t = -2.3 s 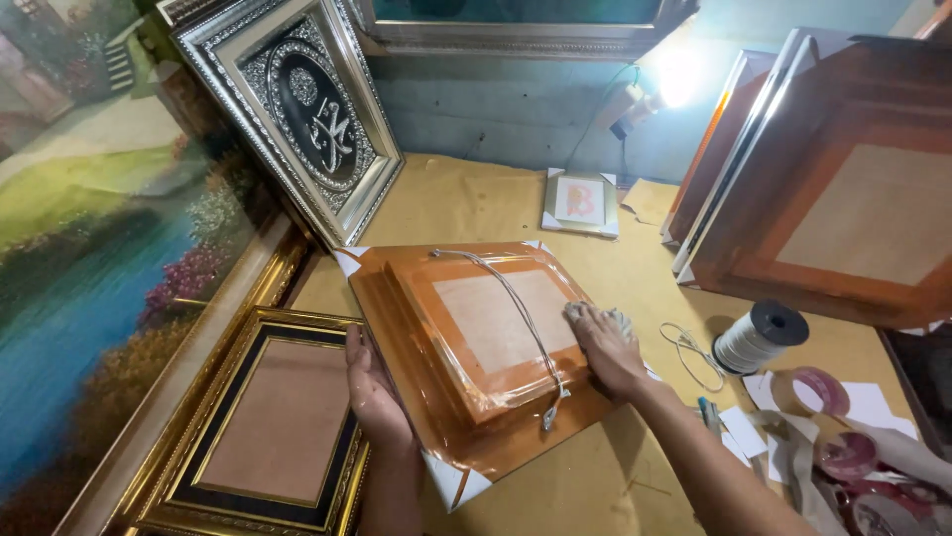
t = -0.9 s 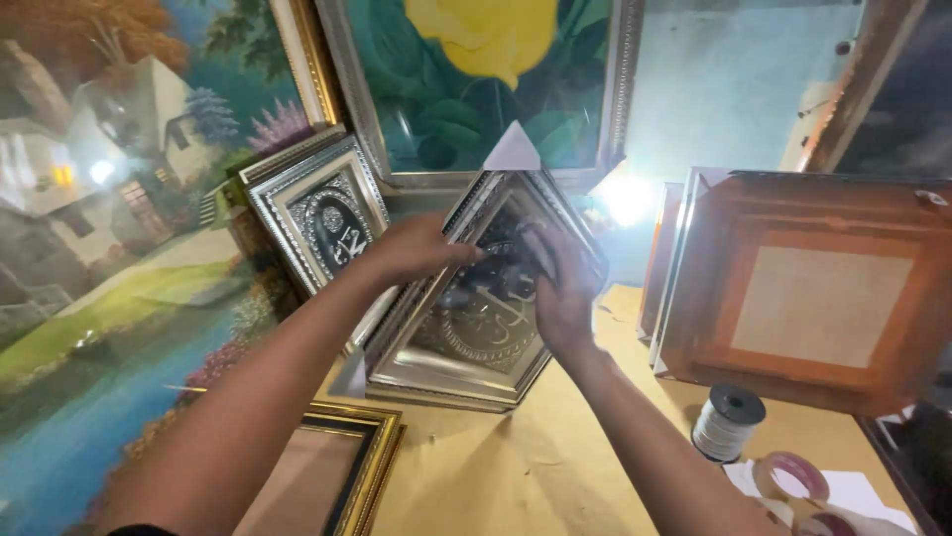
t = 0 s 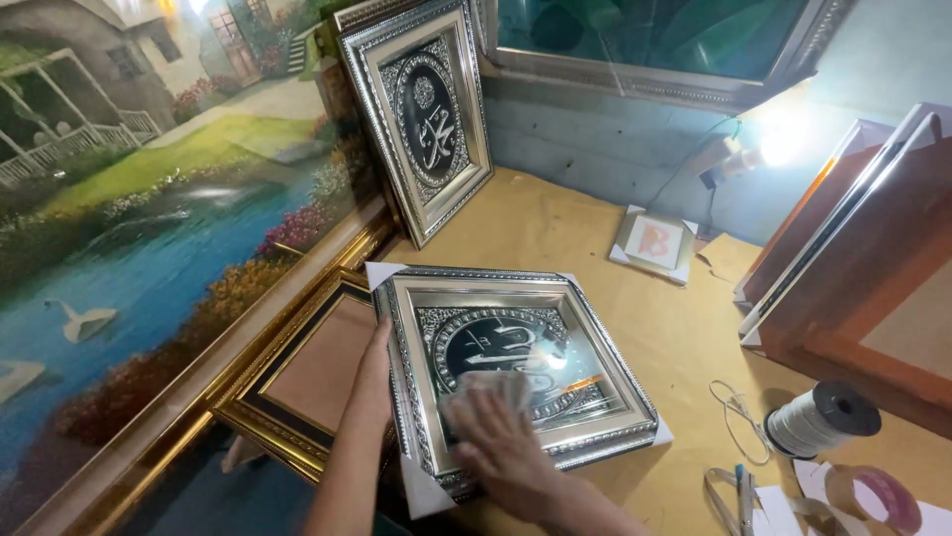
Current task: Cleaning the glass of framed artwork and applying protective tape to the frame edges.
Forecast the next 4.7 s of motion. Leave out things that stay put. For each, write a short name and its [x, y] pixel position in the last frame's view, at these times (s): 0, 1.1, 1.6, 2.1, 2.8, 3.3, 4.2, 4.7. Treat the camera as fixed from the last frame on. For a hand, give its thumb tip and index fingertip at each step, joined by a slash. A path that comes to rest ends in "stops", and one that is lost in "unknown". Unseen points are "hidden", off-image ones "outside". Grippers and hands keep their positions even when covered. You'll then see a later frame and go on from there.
silver calligraphy frame with white corner protectors: [509, 372] [488, 350] [490, 348] [478, 343] [473, 349] [487, 360] [502, 364] [520, 361]
grey wiping cloth: [494, 390] [515, 282] [496, 339] [480, 280] [450, 312] [578, 363] [493, 359] [668, 353]
left hand: [391, 312]/[403, 327] [351, 279]/[362, 283] [375, 278]/[400, 280] [361, 277]/[384, 278] [382, 271]/[381, 287] [399, 289]/[391, 296] [432, 326]/[413, 292] [429, 339]/[417, 295]
right hand: [491, 438]/[458, 395] [466, 283]/[493, 274] [442, 351]/[475, 322] [437, 282]/[465, 262] [401, 319]/[421, 305] [521, 336]/[543, 329] [447, 385]/[476, 349] [650, 340]/[670, 343]

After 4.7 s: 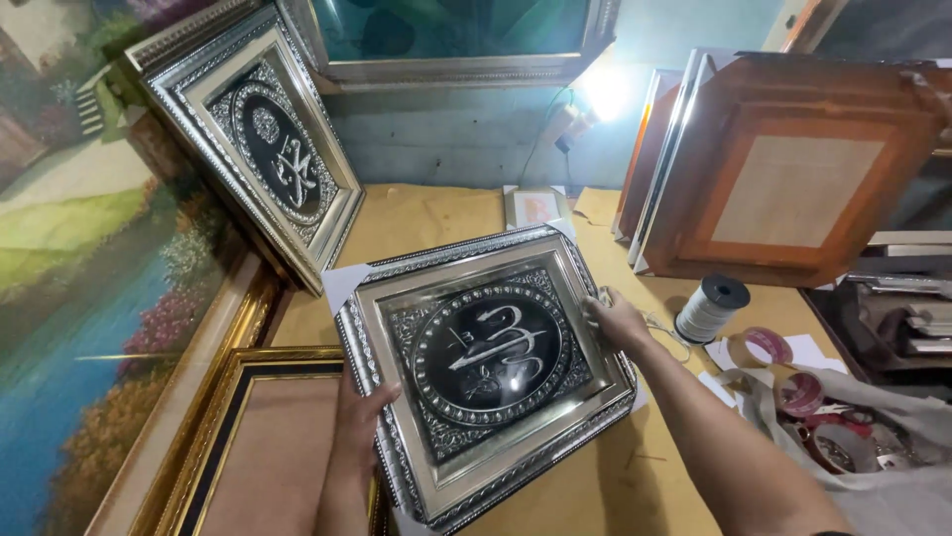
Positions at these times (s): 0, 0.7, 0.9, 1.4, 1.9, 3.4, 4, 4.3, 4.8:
silver calligraphy frame with white corner protectors: [485, 365] [588, 183] [689, 171] [818, 176] [792, 216] [782, 215] stops
grey wiping cloth: [602, 302] [762, 183] [861, 184] outside [910, 246] hidden [699, 363] [656, 386] [651, 392]
left hand: [399, 383]/[360, 342] [505, 219]/[475, 206] [601, 183]/[575, 169] [760, 141]/[739, 129] [753, 181]/[702, 172] [695, 314]/[687, 307] [618, 371]/[600, 352] [527, 392]/[516, 365] [507, 407]/[501, 384]
right hand: [586, 297]/[598, 293] [770, 133]/[762, 150] [888, 128]/[875, 149] outside [940, 215]/[939, 224] [793, 317]/[778, 315] [696, 354]/[689, 341] [654, 391]/[649, 372] [647, 398]/[643, 377]

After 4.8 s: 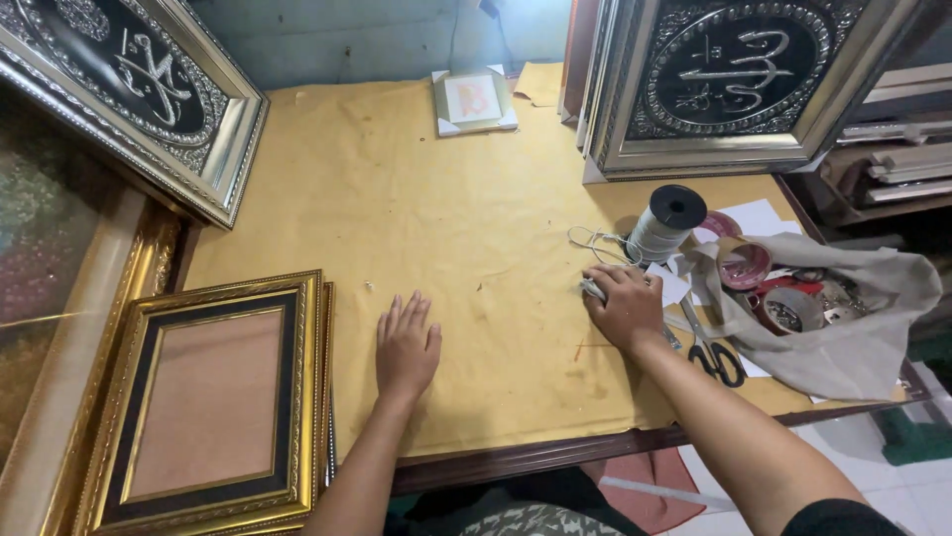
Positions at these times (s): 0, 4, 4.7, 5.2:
silver calligraphy frame with bare corners: [119, 82] [236, 18] [359, 138] [373, 149]
grey wiping cloth: [593, 289] hidden hidden [561, 215]
left hand: [437, 327]/[431, 303] outside [395, 70]/[425, 5] [405, 68]/[386, 17]

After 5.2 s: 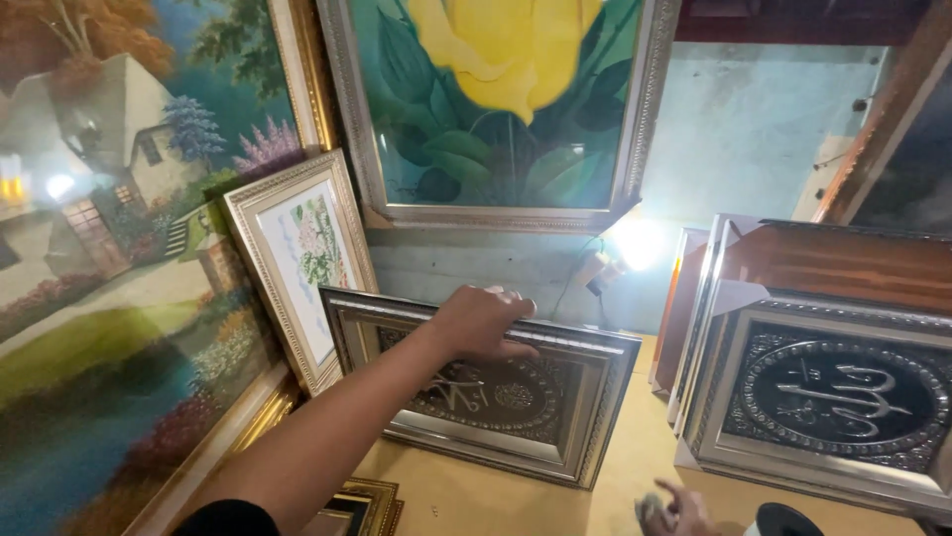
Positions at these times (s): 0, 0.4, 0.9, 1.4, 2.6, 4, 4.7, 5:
silver calligraphy frame with bare corners: [479, 387] [481, 395] [490, 383] [502, 446] [463, 533] [457, 525] stops
grey wiping cloth: [654, 514] [603, 453] [605, 476] [665, 471] [611, 532] [499, 480] [426, 455] [524, 447]
left hand: [533, 354]/[527, 315] [387, 327]/[339, 272] [375, 359]/[351, 353] [383, 445]/[362, 417] outside/[331, 510] [329, 534]/[319, 499] stops
right hand: [645, 474]/[657, 468] [574, 432]/[602, 468] [586, 453]/[594, 483] [621, 453]/[654, 489] outside/[612, 516] [448, 499]/[477, 469] [395, 475]/[411, 436] [494, 452]/[517, 427]

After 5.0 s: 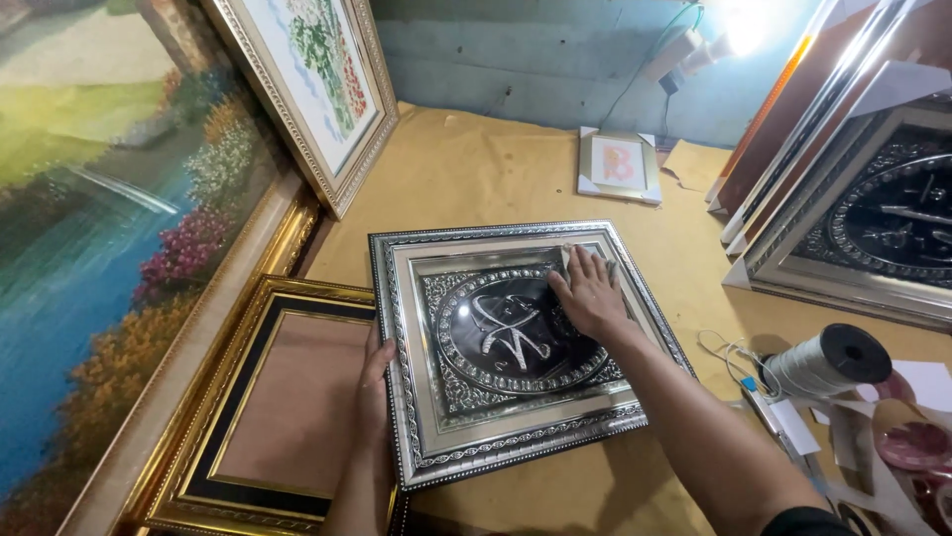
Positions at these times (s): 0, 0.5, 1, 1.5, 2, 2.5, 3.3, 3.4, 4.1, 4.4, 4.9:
grey wiping cloth: [583, 265] [470, 350] [657, 345] [491, 409] [692, 396] [644, 295] [553, 307] [590, 304] [483, 310] [598, 296] [525, 313]
left hand: [391, 344]/[375, 319] [393, 336]/[377, 308] [388, 342]/[375, 314] [391, 344]/[379, 314] [399, 345]/[381, 325] [395, 342]/[380, 315] [391, 339]/[379, 314] [392, 340]/[376, 316] [398, 334]/[388, 301] [393, 341]/[379, 312] [395, 331]/[379, 301]
right hand: [553, 271]/[573, 245] [410, 389]/[428, 341] [593, 344]/[616, 320] [455, 468]/[459, 406] [644, 407]/[658, 373] [589, 299]/[610, 270] [501, 340]/[500, 297] [535, 325]/[540, 287] [420, 358]/[424, 307] [540, 306]/[553, 276] [456, 344]/[472, 300]

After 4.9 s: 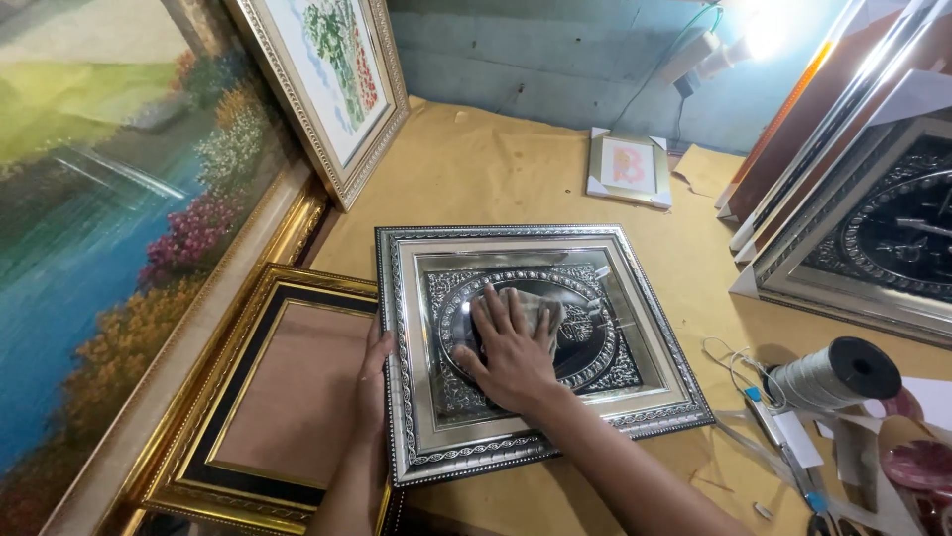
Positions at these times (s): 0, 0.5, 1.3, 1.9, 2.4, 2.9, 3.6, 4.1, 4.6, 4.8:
grey wiping cloth: [528, 313] [638, 298] [467, 268] [634, 302] [464, 372] [680, 380] [498, 435] [717, 416] [655, 332] [654, 285]
right hand: [458, 341]/[475, 298] [573, 282]/[597, 266] [403, 295]/[420, 253] [570, 293]/[599, 275] [390, 427]/[407, 361] [612, 385]/[630, 354] [465, 487]/[447, 471] [663, 426]/[663, 396] [633, 341]/[650, 312] [603, 283]/[622, 258]

